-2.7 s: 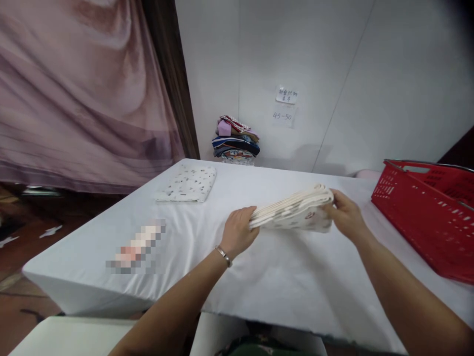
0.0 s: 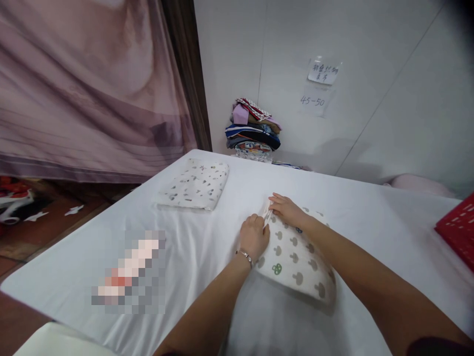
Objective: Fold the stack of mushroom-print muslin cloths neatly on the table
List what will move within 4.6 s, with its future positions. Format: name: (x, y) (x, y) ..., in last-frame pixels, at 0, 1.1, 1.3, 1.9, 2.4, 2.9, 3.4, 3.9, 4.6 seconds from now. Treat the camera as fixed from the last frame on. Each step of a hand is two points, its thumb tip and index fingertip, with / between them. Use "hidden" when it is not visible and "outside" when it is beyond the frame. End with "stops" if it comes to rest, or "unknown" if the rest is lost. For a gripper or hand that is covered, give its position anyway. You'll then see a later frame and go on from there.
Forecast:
folded mushroom-print muslin cloth: (293, 250) (293, 243) (294, 242) (307, 251) (307, 251) (307, 252) (305, 250) (304, 250) (307, 252)
left hand: (266, 226)/(264, 228) (261, 223)/(259, 223) (262, 223)/(259, 223) (272, 239)/(267, 234) (271, 239)/(266, 234) (273, 219)/(269, 224) (271, 208)/(267, 211) (274, 210)/(270, 210) (279, 245)/(270, 255)
right hand: (274, 212)/(268, 211) (329, 273)/(326, 254) (327, 299)/(336, 268) (355, 298)/(353, 271) (356, 302)/(351, 272) (353, 300)/(350, 271) (353, 301)/(349, 271) (352, 299)/(348, 270) (339, 308)/(326, 285)

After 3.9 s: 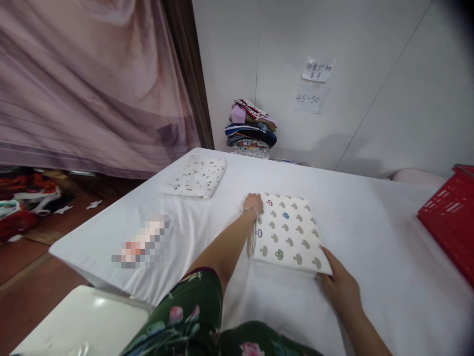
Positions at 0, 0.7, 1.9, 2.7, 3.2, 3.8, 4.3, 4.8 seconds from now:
folded mushroom-print muslin cloth: (287, 231) (285, 230) (285, 232) (288, 235) (285, 232) (284, 230) (289, 233) (315, 225)
left hand: (263, 198)/(261, 199) (263, 225)/(256, 234) (260, 240)/(252, 249) (259, 236)/(254, 247) (258, 227)/(256, 235) (256, 216)/(256, 221) (257, 218)/(255, 212) (274, 222)/(276, 222)
right hand: (324, 270)/(323, 247) (308, 273)/(299, 256) (308, 276)/(297, 258) (269, 277)/(261, 259) (288, 257)/(283, 241) (294, 246)/(293, 234) (306, 224)/(316, 214) (304, 206)/(302, 199)

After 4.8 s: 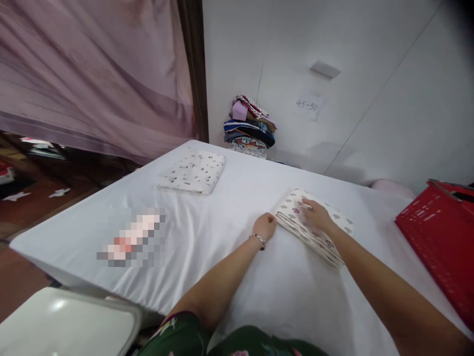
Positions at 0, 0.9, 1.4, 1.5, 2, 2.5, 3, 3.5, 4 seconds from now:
left hand: (275, 222)/(277, 221) (278, 214)/(278, 216) (277, 215)/(277, 217) (277, 216)/(277, 217) (281, 217)/(278, 216) (277, 217)/(280, 212) (275, 215)/(277, 213) (274, 214)/(275, 213) (273, 219)/(275, 217)
right hand: (303, 207)/(301, 201) (288, 215)/(285, 216) (285, 215)/(282, 211) (285, 214)/(281, 211) (286, 214)/(283, 215) (286, 216)/(281, 213) (289, 221)/(285, 222) (289, 220)/(288, 221) (286, 222)/(285, 219)

